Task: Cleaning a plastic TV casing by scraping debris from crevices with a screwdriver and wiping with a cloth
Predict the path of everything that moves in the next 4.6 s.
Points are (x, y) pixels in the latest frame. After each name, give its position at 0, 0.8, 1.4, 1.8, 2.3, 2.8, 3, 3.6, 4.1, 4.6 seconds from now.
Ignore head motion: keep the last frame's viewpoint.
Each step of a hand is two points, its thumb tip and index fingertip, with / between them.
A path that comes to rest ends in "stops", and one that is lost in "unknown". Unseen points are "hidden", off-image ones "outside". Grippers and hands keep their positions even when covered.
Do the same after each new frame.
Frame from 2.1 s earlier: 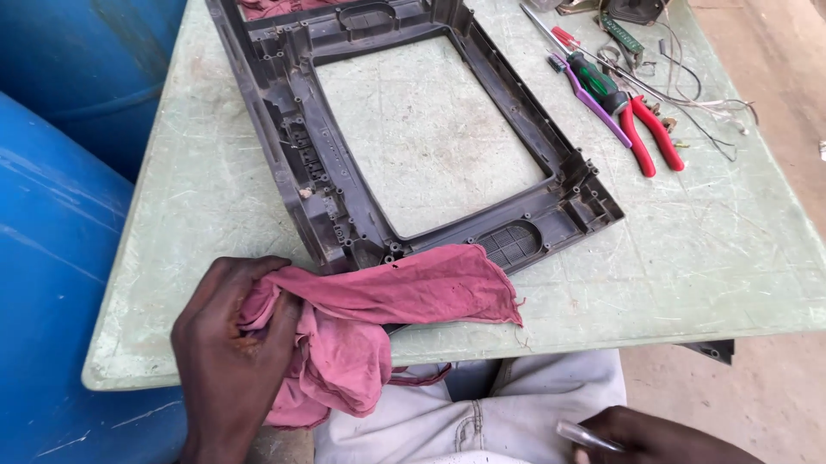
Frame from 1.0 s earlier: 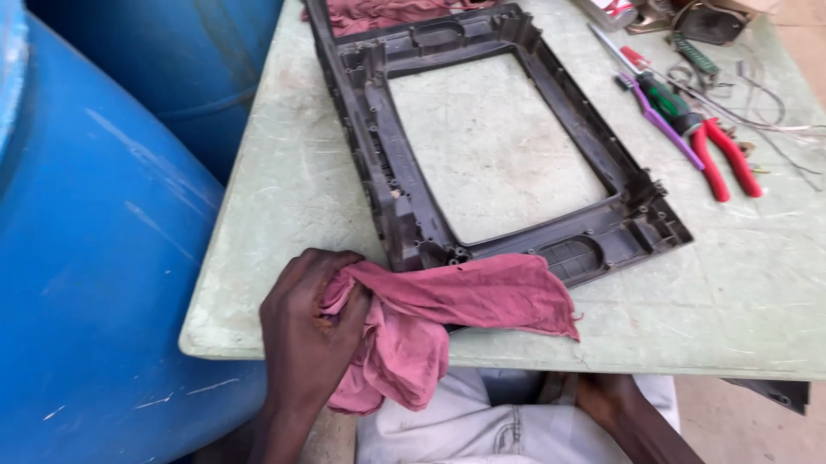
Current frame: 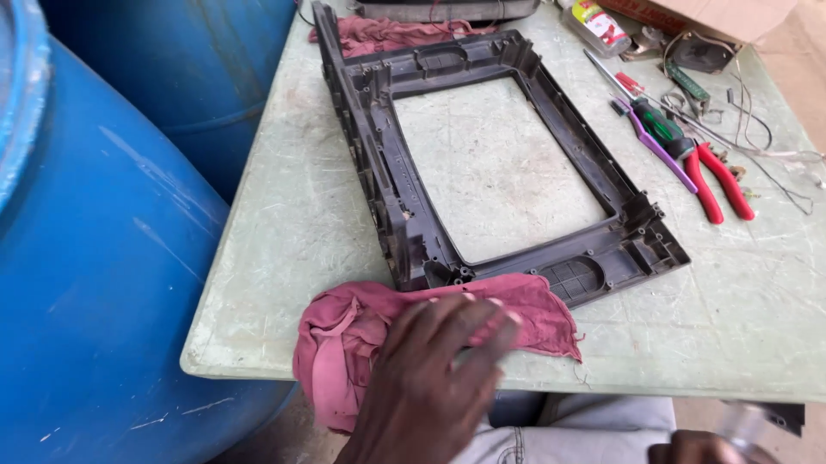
pink cleaning cloth: (359, 338) (349, 358) (343, 357) (342, 358) (346, 358) (343, 358) (343, 357) (343, 359) (338, 360) (345, 357)
clear-handled screwdriver: (738, 428) (595, 392) (540, 304) (510, 263) (542, 305) (590, 257) (662, 295) (568, 317) (554, 382) (585, 378)
left hand: (484, 360)/(504, 325) (471, 341)/(473, 335) (460, 357)/(480, 333) (463, 347)/(478, 325) (465, 349)/(480, 324) (465, 351)/(480, 306) (459, 354)/(482, 329) (460, 347)/(476, 316) (453, 336)/(470, 316) (463, 338)/(469, 327)
right hand: (738, 437)/outside (630, 429)/(575, 399) (504, 308)/(529, 330) (472, 262)/(504, 292) (496, 308)/(495, 321) (551, 264)/(542, 307) (627, 290)/(605, 314) (520, 311)/(518, 353) (519, 361)/(507, 376) (549, 350)/(531, 374)

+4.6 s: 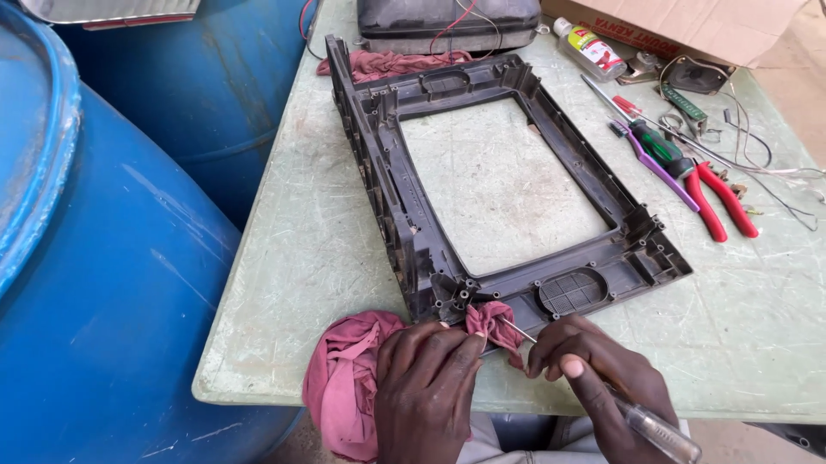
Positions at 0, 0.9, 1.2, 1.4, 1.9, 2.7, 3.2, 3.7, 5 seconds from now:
pink cleaning cloth: (361, 371) (367, 366) (366, 365) (364, 368) (359, 371) (360, 370) (360, 376) (356, 373) (401, 356)
clear-handled screwdriver: (600, 389) (622, 400) (583, 394) (550, 397) (589, 360) (563, 375) (584, 343) (560, 372) (561, 370)
left hand: (477, 350)/(482, 340) (474, 365)/(484, 373) (487, 387)/(496, 393) (485, 382)/(489, 384) (469, 358)/(479, 338) (468, 352)/(472, 336) (482, 354)/(468, 342) (479, 354)/(472, 340) (419, 342)/(422, 329)
right hand: (563, 361)/(545, 386) (596, 375)/(586, 417) (561, 397)/(549, 413) (525, 391)/(516, 404) (542, 333)/(536, 328) (517, 349)/(510, 358) (523, 310)/(530, 357) (513, 344)/(512, 362) (538, 366)/(533, 375)

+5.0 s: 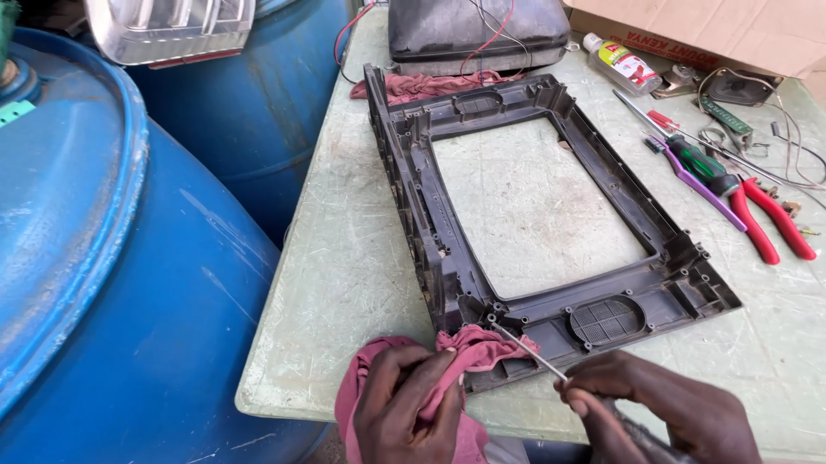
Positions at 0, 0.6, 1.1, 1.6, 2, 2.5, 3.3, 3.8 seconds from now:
pink cleaning cloth: (432, 380) (435, 390) (373, 387) (376, 388) (381, 385) stops
clear-handled screwdriver: (596, 402) (548, 413) (610, 385) (586, 403) (547, 403) (608, 366) (568, 394) (544, 448)
left hand: (450, 366)/(453, 354) (475, 372)/(454, 334) (481, 387)/(482, 379) (478, 389)/(489, 382) (481, 404)/(487, 393) (473, 396)/(482, 398) stops
right hand: (571, 397)/(566, 406) (516, 402)/(507, 390) (545, 351)/(552, 401) (528, 372)/(537, 403) (495, 369)/(514, 395) (541, 332)/(551, 384) (510, 360)/(540, 400) (490, 437)/(532, 445)

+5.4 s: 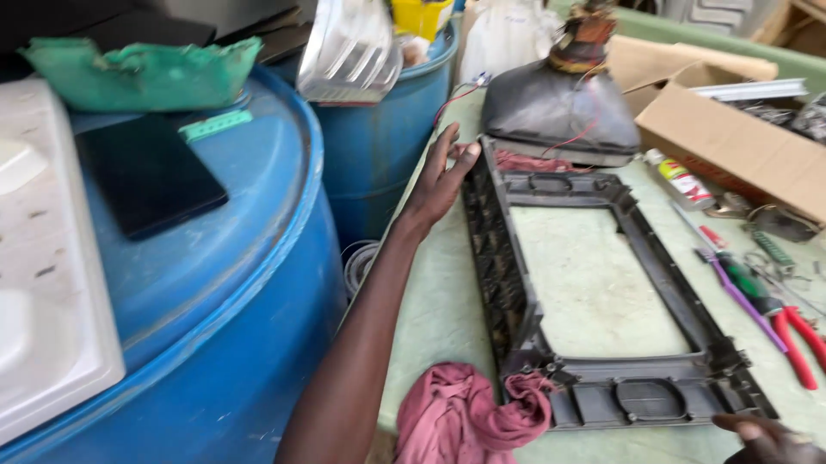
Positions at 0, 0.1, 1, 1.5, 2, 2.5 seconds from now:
black plastic TV casing: (510, 268) (518, 266) (508, 347) (553, 296) (533, 301) (539, 287)
clear-handled screwdriver: hidden hidden (720, 351) outside (723, 421) (736, 414)
left hand: (472, 148)/(458, 124) (488, 143)/(481, 130) (428, 269)/(417, 289) (469, 244)/(462, 275) (460, 277)/(447, 303) (466, 274)/(459, 273)

